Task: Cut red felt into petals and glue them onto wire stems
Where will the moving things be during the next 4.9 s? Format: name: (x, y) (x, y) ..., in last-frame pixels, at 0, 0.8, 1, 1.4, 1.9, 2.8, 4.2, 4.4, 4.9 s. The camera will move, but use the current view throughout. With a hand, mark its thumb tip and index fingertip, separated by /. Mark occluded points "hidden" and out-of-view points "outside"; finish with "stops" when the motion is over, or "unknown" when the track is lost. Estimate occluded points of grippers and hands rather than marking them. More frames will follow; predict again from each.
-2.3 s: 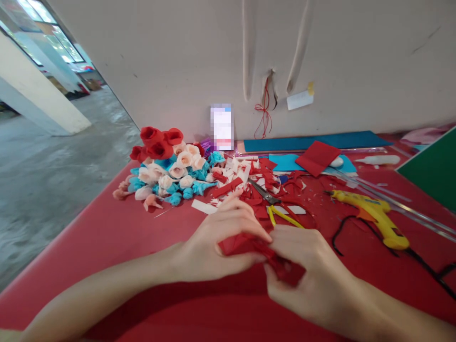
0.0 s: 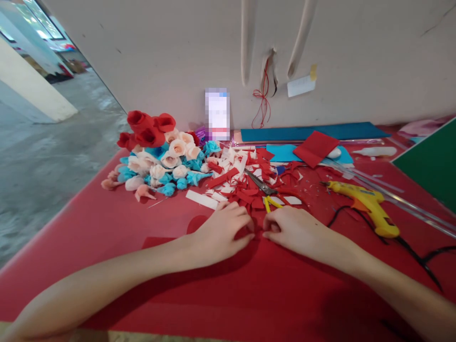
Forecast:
long red felt strip: (260, 271) (260, 271) (260, 271) (260, 271) (227, 276) (253, 270) (249, 257) (250, 265) (251, 281)
small red felt petal piece: (258, 231) (218, 227) (218, 227) (218, 227) (218, 227) (218, 227) hidden hidden hidden
left hand: (251, 234)/(250, 234) (194, 230)/(203, 217) (197, 230)/(198, 229) (192, 231)/(195, 214) (172, 262)/(190, 251) (151, 293)/(189, 270) (214, 249)/(250, 240) (227, 235)/(260, 230) (246, 290)/(271, 264)
right hand: (270, 231)/(271, 236) (270, 241)/(271, 245) (271, 242)/(271, 246) (266, 240)/(264, 244) (207, 240)/(197, 229) (357, 311)/(303, 274) (290, 249)/(282, 249) (286, 250)/(277, 249) (290, 218)/(277, 205)

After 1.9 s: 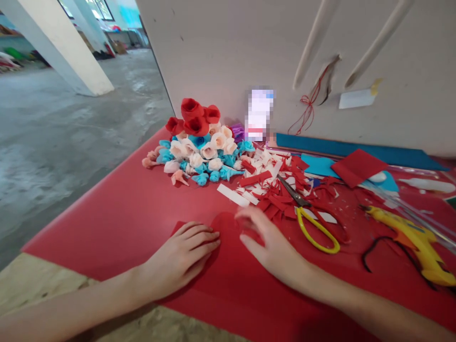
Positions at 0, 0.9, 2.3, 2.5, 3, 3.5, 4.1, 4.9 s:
long red felt strip: (260, 280) (279, 278) (283, 266) (285, 275) (289, 291) (265, 273) (246, 261) (230, 251)
scissors with yellow and red handles: (304, 206) (304, 206) (304, 206) (304, 206) (304, 206) (307, 204) (353, 197) (320, 236)
left hand: (206, 251)/(223, 245) (185, 277)/(220, 263) (254, 251)/(293, 250) (267, 240)/(303, 242) (283, 300)/(312, 281) (270, 288)/(294, 268) (257, 262)/(269, 252) (255, 270)/(275, 261)
right hand: (245, 239)/(236, 226) outside/(334, 298) (328, 269)/(315, 267) (323, 269)/(310, 265) (331, 237)/(318, 220) (308, 214)/(309, 197) (349, 210)/(340, 195) (333, 242)/(315, 244)

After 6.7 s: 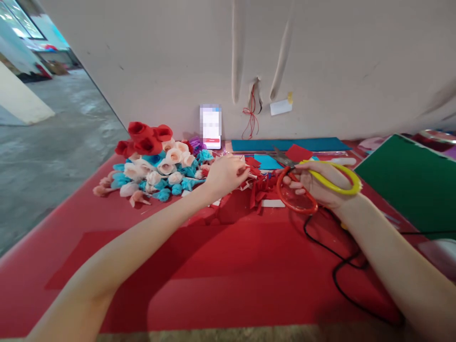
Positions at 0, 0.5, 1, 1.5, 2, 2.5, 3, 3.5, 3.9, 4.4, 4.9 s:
long red felt strip: (189, 255) (189, 255) (185, 240) (174, 244) (174, 241) stops
scissors with yellow and red handles: (296, 168) (338, 185) (341, 210) (321, 223) (330, 245) (334, 263) (329, 271) (325, 274) (326, 272) (333, 278) (320, 274)
bunch of red felt scraps: (249, 188) (263, 186) stops
left hand: (248, 167)/(238, 176) (274, 241)/(271, 229) (251, 239)/(255, 228) (249, 234)/(251, 236) (248, 236)/(252, 239) (245, 231)/(251, 232) (254, 253)/(269, 243) stops
right hand: (295, 170)/(294, 175) (333, 190)/(331, 197) (333, 218)/(325, 213) (323, 229)/(310, 202) (352, 253)/(322, 227) (362, 267)/(321, 244) (356, 270)/(317, 251) (347, 270)/(312, 255) (341, 265)/(318, 257) (351, 275)/(325, 260) (329, 274)/(310, 254)

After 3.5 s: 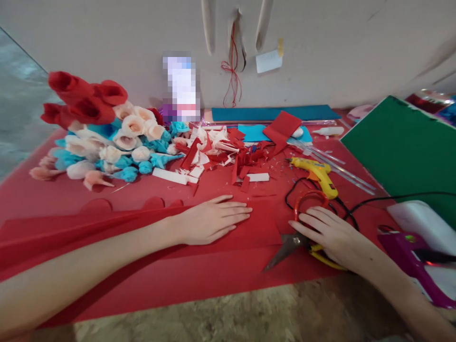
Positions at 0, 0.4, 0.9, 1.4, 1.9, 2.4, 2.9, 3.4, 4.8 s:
scissors with yellow and red handles: (303, 241) (304, 241) (310, 244) (299, 242) (300, 244) (295, 241) (288, 246) (291, 245) (277, 247)
right hand: (323, 236)/(293, 225) (319, 232)/(298, 227) (326, 240)/(305, 228) (306, 240)/(291, 224) (317, 237)/(297, 230) (308, 240)/(291, 221) (304, 238)/(284, 230) (300, 246)/(285, 225) (295, 241)/(274, 230)

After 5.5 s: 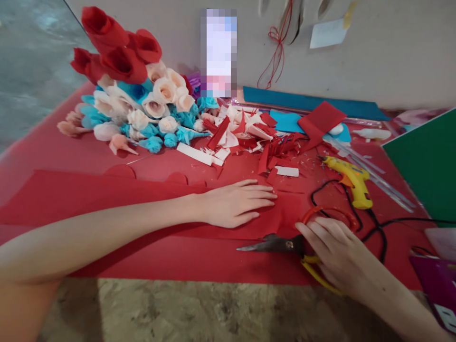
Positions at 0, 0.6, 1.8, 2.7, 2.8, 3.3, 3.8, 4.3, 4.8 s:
long red felt strip: (167, 195) (165, 196) (170, 194) (166, 194) (167, 194) (189, 205) stops
scissors with yellow and red handles: (298, 245) (284, 243) (284, 245) (270, 242) (271, 242) (293, 245) (294, 246) (292, 245) (289, 248)
left hand: (259, 214)/(276, 205) (256, 208)/(270, 209) (255, 205)/(273, 210) (241, 209)/(253, 215) (228, 215)/(241, 219) (229, 224)/(245, 226) (230, 223)/(247, 219) stops
right hand: (316, 247)/(298, 226) (303, 237)/(282, 224) (302, 243)/(292, 240) (286, 238)/(273, 235) (286, 240)/(275, 236) (312, 235)/(292, 230) (316, 241)/(295, 233) (316, 239)/(295, 234) (306, 249)/(291, 234)

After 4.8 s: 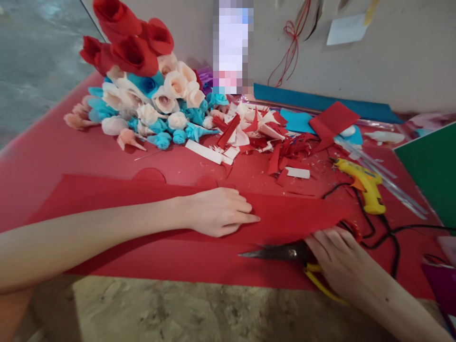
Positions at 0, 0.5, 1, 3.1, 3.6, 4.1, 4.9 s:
long red felt strip: (199, 207) (194, 206) (193, 206) (187, 216) (187, 216) (187, 216) (187, 220)
scissors with yellow and red handles: (300, 252) (288, 247) (287, 249) (274, 246) (273, 249) (273, 246) (272, 245)
right hand: (319, 254)/(302, 237) (308, 242)/(289, 229) (307, 247)/(288, 229) (290, 240)/(273, 229) (292, 241)/(274, 230) (291, 241)/(274, 231) (293, 239)/(273, 227)

